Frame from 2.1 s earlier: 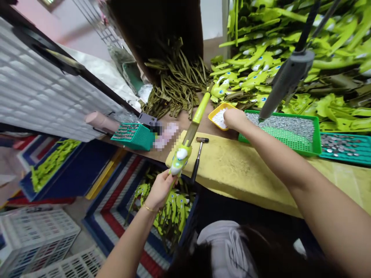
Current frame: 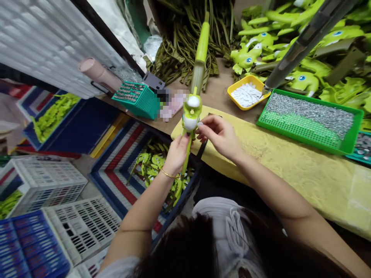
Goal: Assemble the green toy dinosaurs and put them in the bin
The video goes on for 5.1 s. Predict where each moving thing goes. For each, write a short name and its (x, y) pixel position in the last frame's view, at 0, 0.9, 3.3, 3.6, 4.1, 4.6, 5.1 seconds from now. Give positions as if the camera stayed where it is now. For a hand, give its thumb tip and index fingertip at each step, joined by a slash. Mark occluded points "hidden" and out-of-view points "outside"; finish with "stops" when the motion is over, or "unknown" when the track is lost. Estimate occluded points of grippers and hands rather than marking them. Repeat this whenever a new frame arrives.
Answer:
assembled green dinosaur toy bow: hidden (178, 171) (170, 180) (161, 169) hidden hidden hidden
black-handled hammer: hidden (225, 137) (245, 142) (221, 131) (220, 130) (218, 129) (216, 128)
right hand: (199, 125)/(202, 125) (235, 159)/(230, 144) (243, 164)/(248, 149) (222, 155)/(223, 142) outside outside unknown

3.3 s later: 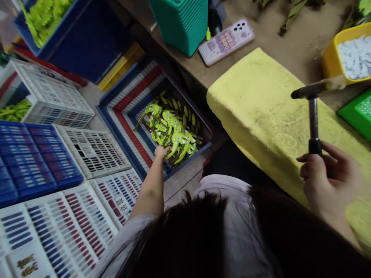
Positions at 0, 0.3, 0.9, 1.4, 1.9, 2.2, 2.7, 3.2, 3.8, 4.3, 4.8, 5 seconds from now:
assembled green dinosaur toy bow: (179, 141) (176, 127) hidden hidden hidden hidden hidden hidden hidden hidden hidden hidden
black-handled hammer: (314, 131) (281, 106) (278, 103) (275, 101) (272, 98) stops
left hand: (170, 144)/(166, 144) (168, 122)/(165, 118) unknown
right hand: (307, 158)/(322, 142) (276, 137)/(285, 120) outside outside outside outside outside outside outside outside outside outside

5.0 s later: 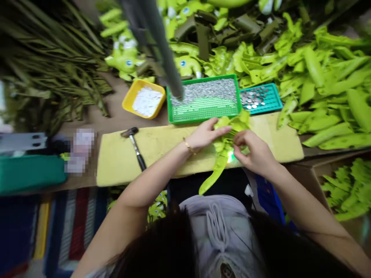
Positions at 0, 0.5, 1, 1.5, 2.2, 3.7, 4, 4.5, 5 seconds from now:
hollow green dinosaur shell half: (227, 141) (217, 142) (216, 141) (219, 139) (223, 135) (215, 138) (217, 138) (227, 133) (228, 132)
long olive openwork bow limb: hidden hidden (69, 132) (160, 160) (174, 140) (174, 138) (176, 140) stops
left hand: (230, 128)/(226, 125) (127, 106)/(122, 99) (102, 105)/(87, 102) (181, 161)/(176, 145) (202, 148)/(204, 133) (164, 134)/(167, 139) (163, 138)/(156, 139) (220, 137)/(221, 136) (218, 136)/(216, 134)
right hand: (236, 147)/(233, 146) (219, 146)/(221, 140) (219, 142)/(228, 140) (227, 141)/(229, 139) (228, 143)/(229, 142) (222, 138)/(219, 124) (220, 138)/(217, 124) (213, 156)/(225, 131) (214, 149)/(220, 129)

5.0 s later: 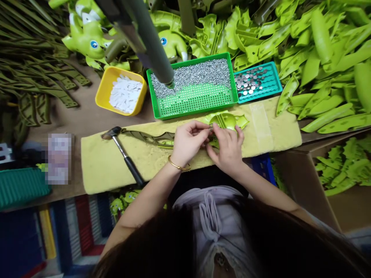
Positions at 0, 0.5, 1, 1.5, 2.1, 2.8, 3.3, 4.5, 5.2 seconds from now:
hollow green dinosaur shell half: (223, 126) (222, 126) (224, 125) (224, 126) (227, 126) (227, 128) (221, 130) (220, 137) (220, 137)
long olive openwork bow limb: (166, 139) (168, 142) (166, 142) (169, 143) (166, 142) (166, 143) (161, 142) (163, 141) (143, 152)
green dinosaur shell half with blue eye: hidden hidden hidden hidden hidden hidden hidden outside (220, 124)
left hand: (212, 131)/(210, 129) (213, 145)/(213, 138) (213, 146)/(214, 140) (221, 146)/(219, 144) (221, 138)/(216, 141) (216, 141)/(217, 143) (214, 147)/(216, 140) (171, 139)/(179, 132) (161, 125)/(187, 128)
right hand: (209, 144)/(214, 123) (219, 141)/(218, 139) (218, 140)/(218, 138) (225, 142)/(223, 138) (227, 148)/(224, 144) (226, 145)/(223, 145) (231, 132)/(236, 132) outside (241, 139)/(235, 100)

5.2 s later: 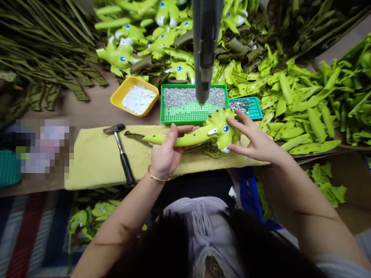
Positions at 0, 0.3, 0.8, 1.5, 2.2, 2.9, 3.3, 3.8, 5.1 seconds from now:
hollow green dinosaur shell half: (213, 151) (213, 151) (213, 151) (191, 153) (196, 148) hidden hidden hidden hidden
long olive openwork bow limb: (152, 144) (152, 144) (152, 144) (158, 134) (157, 139) (157, 145) (149, 128) (150, 145) (157, 138)
green dinosaur shell half with blue eye: (216, 131) (211, 139) (208, 141) (200, 141) (211, 142) (228, 135) (226, 131) (200, 145) (214, 139)
left hand: (174, 124)/(190, 130) (162, 143)/(172, 144) (174, 161)/(174, 158) (162, 136)/(165, 138) (186, 158)/(188, 143) (191, 148)/(200, 137) (188, 141)/(196, 131) (155, 155)/(165, 151) (221, 150)/(218, 132)
right hand: (230, 147)/(228, 117) (229, 147)/(223, 122) (223, 148)/(216, 129) (227, 138)/(223, 137) (230, 158)/(221, 141) (205, 148)/(202, 138) (202, 147)/(201, 136) (277, 72)/(270, 71) (248, 130)/(255, 117)

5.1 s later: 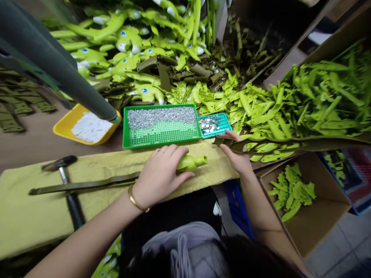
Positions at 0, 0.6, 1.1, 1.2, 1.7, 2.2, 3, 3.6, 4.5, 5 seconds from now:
long olive openwork bow limb: (96, 184) (108, 178) (84, 173) (82, 173) (51, 186) (69, 180) (88, 170) (115, 162) (120, 177) (118, 179)
green dinosaur shell half with blue eye: (184, 163) (185, 162) (178, 161) (178, 161) (180, 146) (175, 150) (174, 161) (172, 157) (167, 167) (165, 167)
long olive openwork bow limb: (290, 144) (262, 123) (242, 120) (241, 122) (229, 91) (230, 97) (245, 102) (227, 107) (231, 112) (225, 114)
short olive plastic cover: hidden hidden hidden (213, 77) (263, 123) (201, 142) (196, 151) (201, 136) (203, 145) (199, 147)
narrow green plastic cover: hidden hidden hidden hidden hidden hidden hidden (251, 151) (220, 133) (216, 132)
left hand: (193, 173)/(188, 154) (198, 172)/(190, 150) (186, 168)/(187, 155) (186, 168)/(187, 155) (189, 154)/(186, 141) (191, 153)/(189, 140) (198, 159)/(192, 152) (205, 141)/(197, 143) (208, 150)/(208, 131) (206, 148)/(205, 129)
right hand: (219, 148)/(224, 134) (201, 168)/(205, 153) (211, 82)/(216, 79) (208, 83)/(215, 79) (243, 125)/(259, 116) (196, 150)/(207, 137) (187, 165)/(189, 161) (251, 154)/(247, 155) (227, 128)/(212, 122) (219, 134)/(207, 132)

